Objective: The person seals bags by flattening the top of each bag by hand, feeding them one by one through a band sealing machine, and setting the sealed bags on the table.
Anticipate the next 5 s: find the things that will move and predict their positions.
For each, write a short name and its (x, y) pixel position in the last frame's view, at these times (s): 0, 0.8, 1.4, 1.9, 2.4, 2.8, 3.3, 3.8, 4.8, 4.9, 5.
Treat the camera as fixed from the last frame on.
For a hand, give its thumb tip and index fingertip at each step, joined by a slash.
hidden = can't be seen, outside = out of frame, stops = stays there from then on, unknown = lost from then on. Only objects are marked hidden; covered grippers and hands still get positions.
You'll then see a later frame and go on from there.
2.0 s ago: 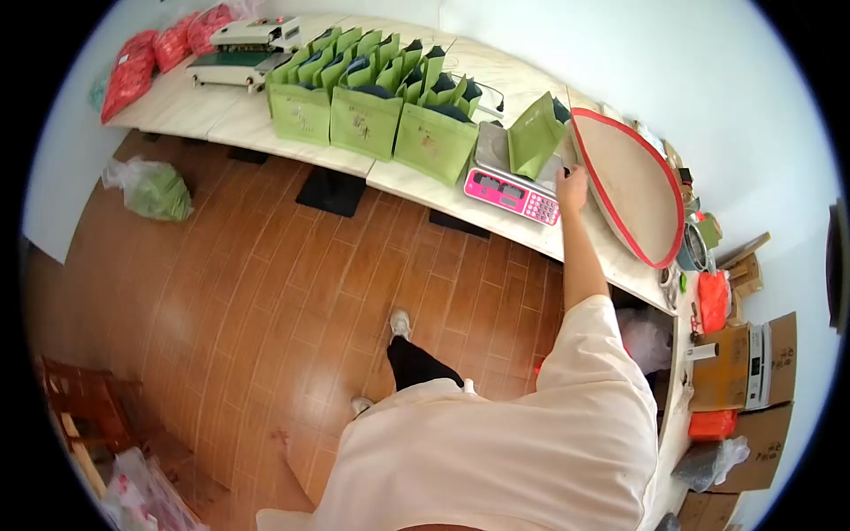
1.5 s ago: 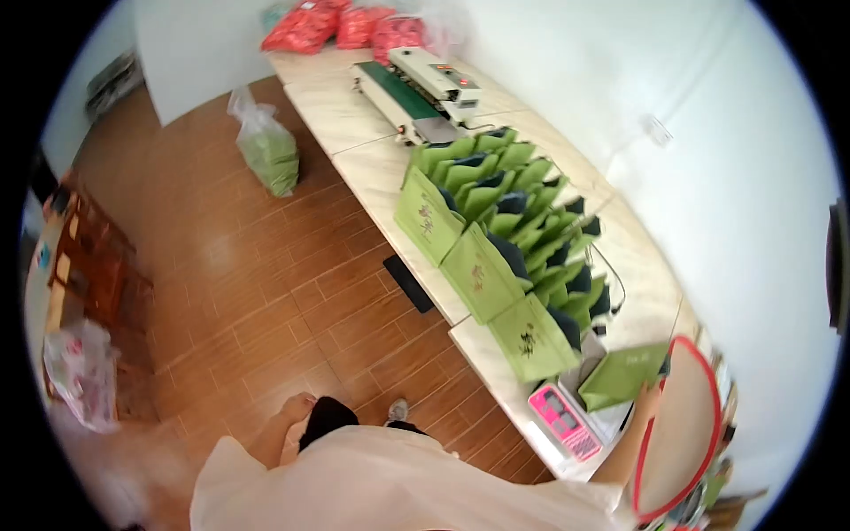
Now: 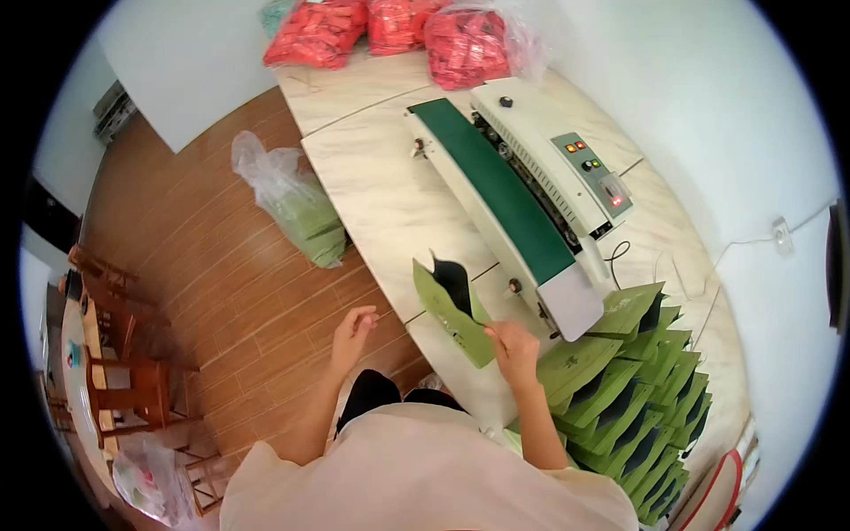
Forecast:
green stand-up pouch: (454, 312) (483, 310) (471, 298) (470, 297) (478, 301) (460, 310) (452, 320) (473, 314) (544, 315) stops
left hand: (368, 316)/(372, 310) (495, 303)/(492, 299) (465, 240)/(480, 229) (434, 265)/(457, 254) (456, 260)/(463, 258) (437, 283)/(446, 283) (416, 293)/(423, 296) (468, 279)/(477, 283) (571, 253)/(563, 254) (573, 252)/(565, 255) (577, 249)/(570, 254)
right hand: (489, 329)/(491, 325) (498, 326)/(516, 316) (498, 309)/(510, 314) (492, 315)/(510, 314) (494, 328)/(504, 328) (469, 331)/(475, 314) (458, 357)/(457, 358) (508, 332)/(509, 328) (612, 320)/(604, 329) stops

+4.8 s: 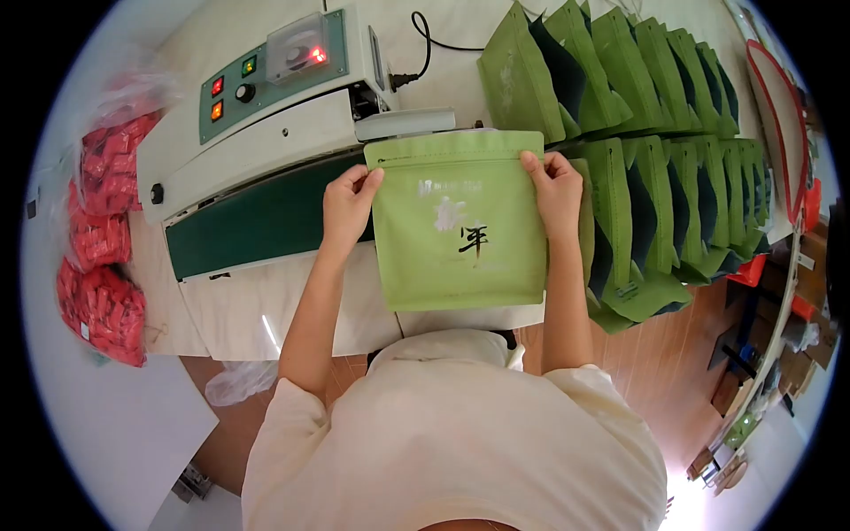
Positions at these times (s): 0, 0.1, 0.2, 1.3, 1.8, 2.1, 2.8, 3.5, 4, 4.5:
green stand-up pouch: (458, 222) (458, 218) (456, 213) (404, 216) (385, 215) (381, 210) (354, 215) (331, 223) (314, 225) (231, 259)
left hand: (381, 172)/(378, 179) (381, 165)/(382, 173) (378, 155)/(384, 162) (320, 160)/(327, 158) (301, 168)/(309, 167) (278, 220)/(278, 208) (290, 239)/(296, 229) unknown
right hand: (525, 154)/(529, 170) (527, 151)/(529, 168) (528, 144)/(527, 158) (479, 133)/(472, 145) (454, 132)/(453, 144) (440, 133)/(441, 144) (409, 136)/(414, 149) (382, 144)/(385, 154) (361, 146)/(366, 159) (453, 114)/(466, 104)

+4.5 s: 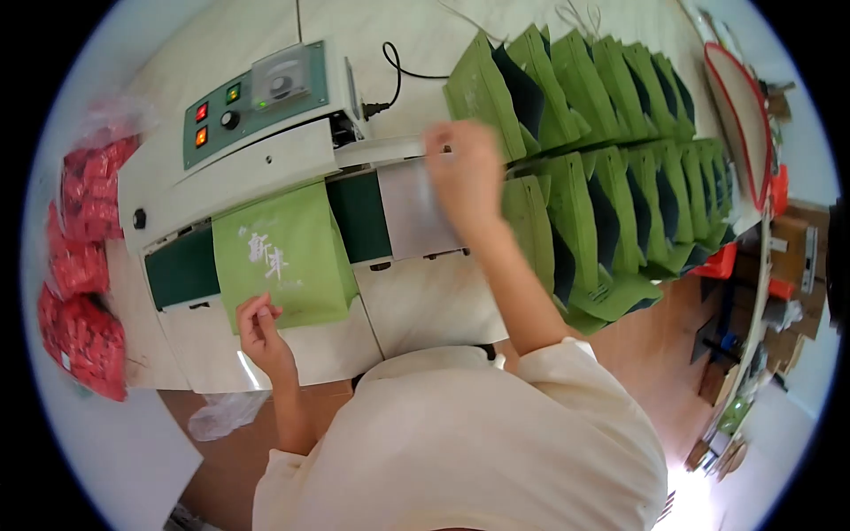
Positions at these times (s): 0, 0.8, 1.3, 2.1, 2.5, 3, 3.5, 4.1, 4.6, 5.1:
green stand-up pouch: (481, 93) (404, 187) (381, 397) (393, 350) (394, 364) (407, 300) (427, 233) (418, 228) (384, 234) (370, 236)
left hand: (260, 307)/(265, 298) (300, 344)/(259, 315) (346, 389)/(336, 376) (374, 392)/(376, 371) (360, 381)/(365, 367) (344, 284)/(351, 269) (359, 183)/(362, 190) (333, 176)/(342, 182) (299, 184)/(302, 183) (289, 204)/(288, 200)
right hand: (427, 140)/(438, 130) (623, 210)/(645, 221) (458, 377)/(443, 374) (432, 386)/(432, 384) (437, 365)/(433, 365) (468, 263)/(461, 259) (481, 171)/(480, 176) (483, 156)/(474, 167) (440, 158)/(437, 166) (425, 160)/(426, 171)

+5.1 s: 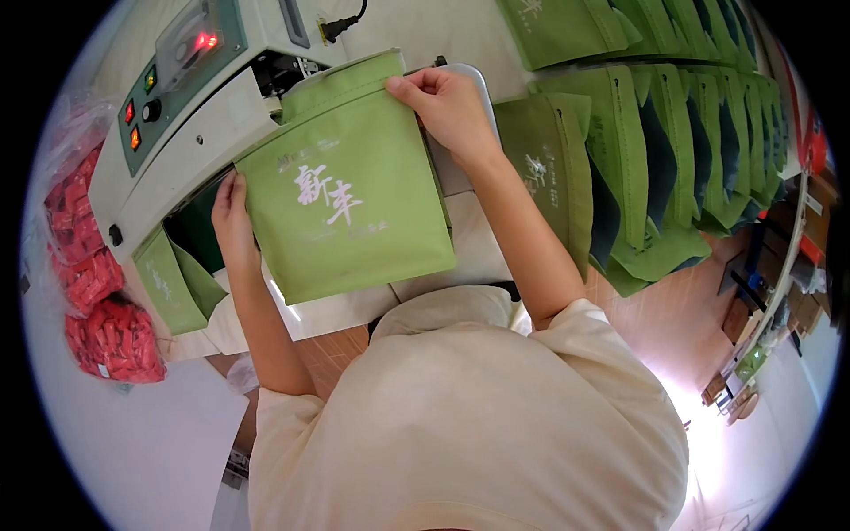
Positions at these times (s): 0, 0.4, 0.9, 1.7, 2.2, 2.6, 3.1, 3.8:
green stand-up pouch: (345, 186) (319, 199) (309, 198) (272, 217) (247, 239) (155, 301) stops
green stand-up pouch: (549, 166) (549, 166) (549, 166) (549, 166) (549, 166) (539, 179) (520, 284) (418, 298)
left hand: (238, 176)/(241, 168) (232, 250)/(229, 236) (246, 257)/(249, 248) (240, 271)/(244, 263) (233, 301)/(236, 294) (268, 330)/(270, 325) (367, 352)/(342, 331) (380, 358)/(383, 348)
right hand: (391, 84)/(397, 96) (360, 94)/(371, 102) (337, 101)/(348, 110) (296, 121)/(304, 126) (280, 129)/(285, 134) (558, 205)/(599, 187) (537, 348)/(553, 359) (463, 351)/(462, 350)

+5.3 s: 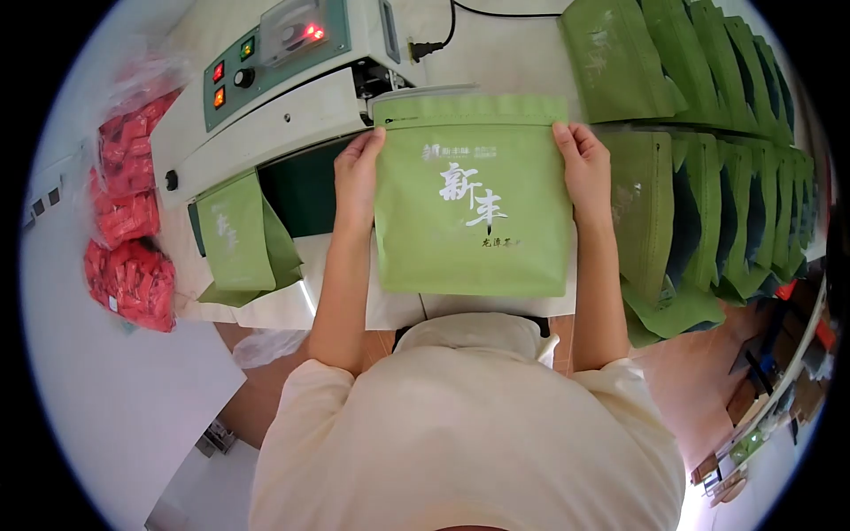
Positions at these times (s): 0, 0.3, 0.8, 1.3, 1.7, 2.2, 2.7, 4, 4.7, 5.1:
green stand-up pouch: (473, 196) (461, 194) (414, 192) (396, 196) (378, 197) (358, 203) (338, 209) (224, 253) stops
green stand-up pouch: (637, 206) (637, 206) (637, 206) (637, 206) (637, 206) (637, 206) (637, 206) (622, 222) (617, 222) (576, 246)
left hand: (382, 130)/(393, 134) (364, 134)/(376, 135) (318, 143)/(327, 141) (301, 209)/(295, 193) (332, 252)/(330, 243) (326, 260)/(327, 250) (320, 259)/(323, 252) (247, 350)/(230, 353) (208, 324)/(196, 315) (205, 294)/(217, 303)
right hand: (555, 125)/(549, 139) (541, 119)/(533, 131) (488, 115)/(483, 124) (461, 115)/(460, 128) (437, 119)/(438, 130) (409, 122)/(415, 133) (384, 127)/(390, 135) (642, 236)/(690, 220) (648, 239)/(686, 226) (607, 245)/(631, 239)

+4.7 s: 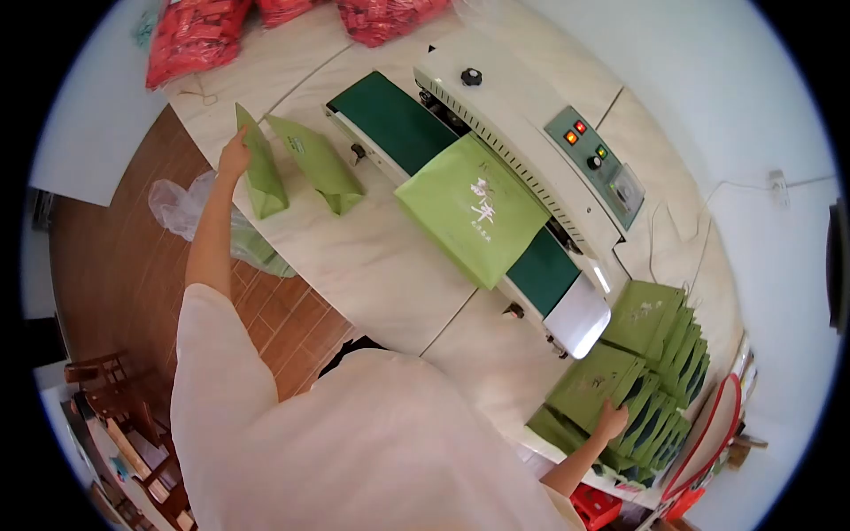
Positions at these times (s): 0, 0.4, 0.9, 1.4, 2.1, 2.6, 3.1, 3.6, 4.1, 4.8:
green stand-up pouch: (263, 173) (264, 164) (246, 166) (231, 125) (245, 122) stops
green stand-up pouch: (319, 162) (319, 162) (268, 153) (244, 132) (254, 131) stops
green stand-up pouch: (594, 385) (580, 381) (576, 374) (573, 368) (516, 399) (499, 375) (510, 381) (568, 338) (576, 330) (576, 328)
left hand: (243, 145)/(244, 123) (299, 131)/(273, 147) (229, 127)/(226, 132) (210, 107)/(198, 113) (505, 393)/(549, 381) (471, 375)/(476, 373) (481, 378)/(483, 376) (585, 293)/(586, 282) (590, 281)/(579, 276) (584, 273)/(574, 278)
right hand: (607, 399)/(622, 405) (601, 387)/(606, 392) (595, 385)/(604, 390) (577, 387)/(578, 399) (524, 426)/(526, 419) (495, 404)/(495, 403) (522, 409)/(520, 409) (610, 333)/(613, 329) (620, 330)/(614, 328) (622, 331)/(615, 330)

